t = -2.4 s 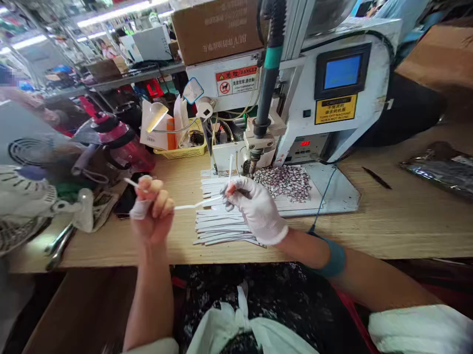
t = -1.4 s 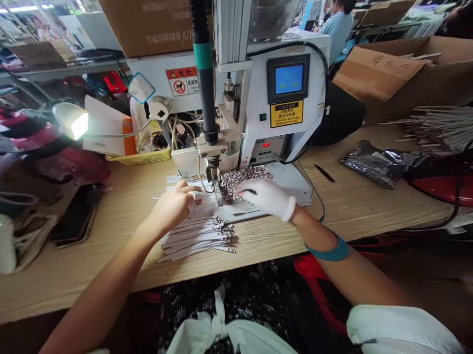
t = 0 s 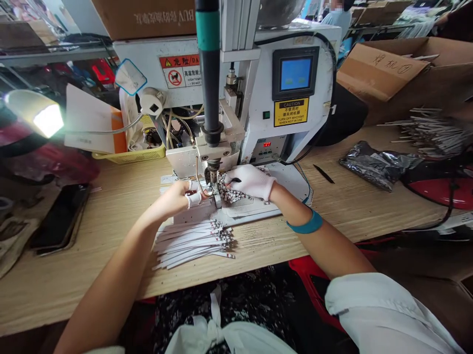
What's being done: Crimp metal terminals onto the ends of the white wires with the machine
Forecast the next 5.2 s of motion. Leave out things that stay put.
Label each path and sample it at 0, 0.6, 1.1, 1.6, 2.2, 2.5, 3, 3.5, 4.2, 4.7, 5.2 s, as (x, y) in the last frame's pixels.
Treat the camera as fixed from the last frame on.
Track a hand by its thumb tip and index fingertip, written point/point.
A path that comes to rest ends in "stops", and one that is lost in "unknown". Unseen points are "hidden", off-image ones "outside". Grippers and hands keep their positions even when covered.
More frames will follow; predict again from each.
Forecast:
small metal terminal: hidden (226, 181) (215, 188) (216, 189) (216, 188) (212, 202) hidden hidden hidden hidden hidden
left hand: (207, 199)/(202, 204) (210, 197)/(207, 203) (210, 198)/(205, 201) (211, 197)/(208, 200) (211, 197)/(209, 200) (207, 205)/(202, 209) (198, 205)/(198, 209) (201, 199)/(202, 205) (210, 196)/(203, 203) stops
right hand: (230, 186)/(225, 187) (227, 183)/(227, 186) (219, 191)/(218, 188) (219, 192)/(218, 188) (218, 193)/(219, 185) (229, 178)/(229, 177) (234, 186)/(230, 188) (226, 186)/(227, 190) (219, 192)/(218, 187) stops

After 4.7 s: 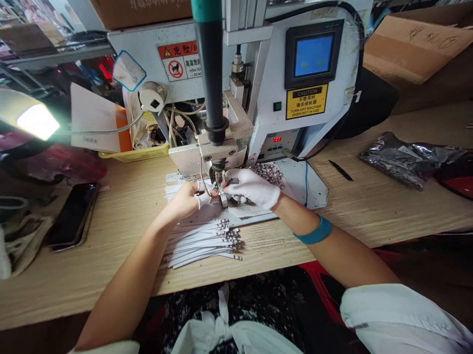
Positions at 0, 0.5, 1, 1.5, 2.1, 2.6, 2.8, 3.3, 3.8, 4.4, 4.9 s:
small metal terminal: hidden hidden hidden hidden (225, 185) (222, 187) (222, 186) (222, 188) (222, 203) hidden hidden
left hand: (218, 197)/(213, 202) (218, 197)/(214, 200) (217, 198)/(210, 203) (207, 203)/(202, 207) (207, 196)/(208, 199) (216, 198)/(211, 203) (217, 198)/(211, 203) (218, 197)/(213, 202) (217, 208)/(208, 212) (209, 204)/(207, 207) (215, 199)/(210, 203)
right hand: (224, 191)/(223, 186) (223, 190)/(225, 185) (228, 187)/(225, 184) (237, 197)/(234, 199) (227, 188)/(226, 185) (222, 191)/(224, 186) (223, 191)/(224, 186) (222, 191)/(223, 185) (244, 185)/(237, 186) (229, 188)/(232, 189) (224, 191)/(226, 186)

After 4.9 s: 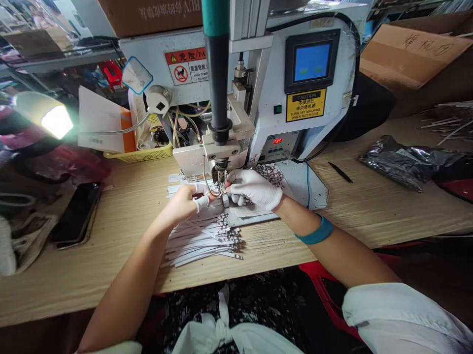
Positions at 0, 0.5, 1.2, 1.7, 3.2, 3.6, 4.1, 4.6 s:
white flat wire: (210, 196) (212, 193) (213, 194) (212, 195) (212, 195) (206, 204) hidden hidden
left hand: (217, 199)/(212, 203) (217, 197)/(215, 200) (217, 198)/(213, 201) (217, 198)/(215, 201) (222, 197)/(214, 201) (207, 209)/(206, 211) (204, 198)/(207, 203) (213, 197)/(211, 201)
right hand: (226, 191)/(228, 186) (226, 192)/(226, 187) (225, 193)/(228, 187) (226, 192)/(228, 187) (226, 191)/(229, 184) (247, 188)/(242, 192) (242, 175)/(237, 176) (242, 185)/(237, 188)

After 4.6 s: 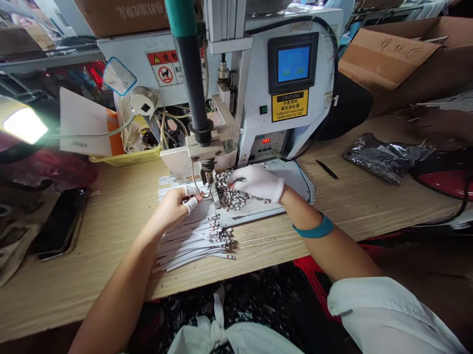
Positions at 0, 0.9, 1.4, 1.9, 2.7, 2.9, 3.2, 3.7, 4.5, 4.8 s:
small metal terminal: (228, 184) (215, 187) (215, 188) (215, 188) hidden hidden hidden hidden hidden hidden
small metal terminal: hidden hidden hidden hidden hidden hidden (225, 183) (217, 187) stops
right hand: (232, 185)/(228, 188) (216, 191)/(215, 185) (216, 192)/(217, 185) (215, 192)/(216, 183) (225, 185)/(221, 185) (228, 181)/(222, 182) (228, 184)/(226, 185) (218, 191)/(218, 187) (215, 193)/(215, 185) (215, 193)/(215, 186)

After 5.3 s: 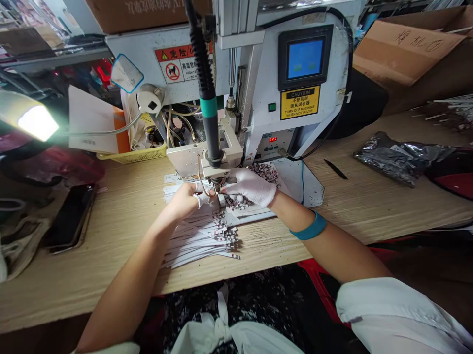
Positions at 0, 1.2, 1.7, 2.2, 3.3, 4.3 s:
white flat wire: (209, 194) (210, 214) (208, 218) hidden hidden hidden
small metal terminal: (221, 187) (220, 213) (219, 217) hidden hidden hidden
left hand: (218, 196)/(212, 200) (218, 217)/(209, 226) (216, 223)/(208, 230) (201, 200)/(208, 200) (214, 197)/(209, 202) (217, 197)/(212, 202)
right hand: (221, 192)/(217, 183) (225, 211)/(227, 220) (222, 216)/(225, 227) (238, 184)/(235, 185) (223, 188)/(221, 182) (222, 190)/(219, 184)

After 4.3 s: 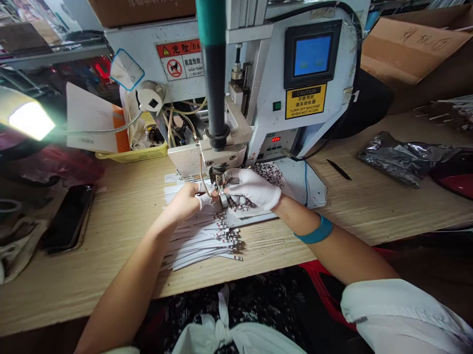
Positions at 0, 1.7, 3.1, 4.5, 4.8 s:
small metal terminal: hidden (238, 182) (224, 188) stops
left hand: (219, 199)/(214, 204) (201, 196)/(207, 195) (212, 199)/(208, 205) (216, 199)/(216, 202) (214, 198)/(214, 203)
right hand: (224, 191)/(221, 184) (243, 188)/(235, 189) (224, 193)/(226, 187) stops

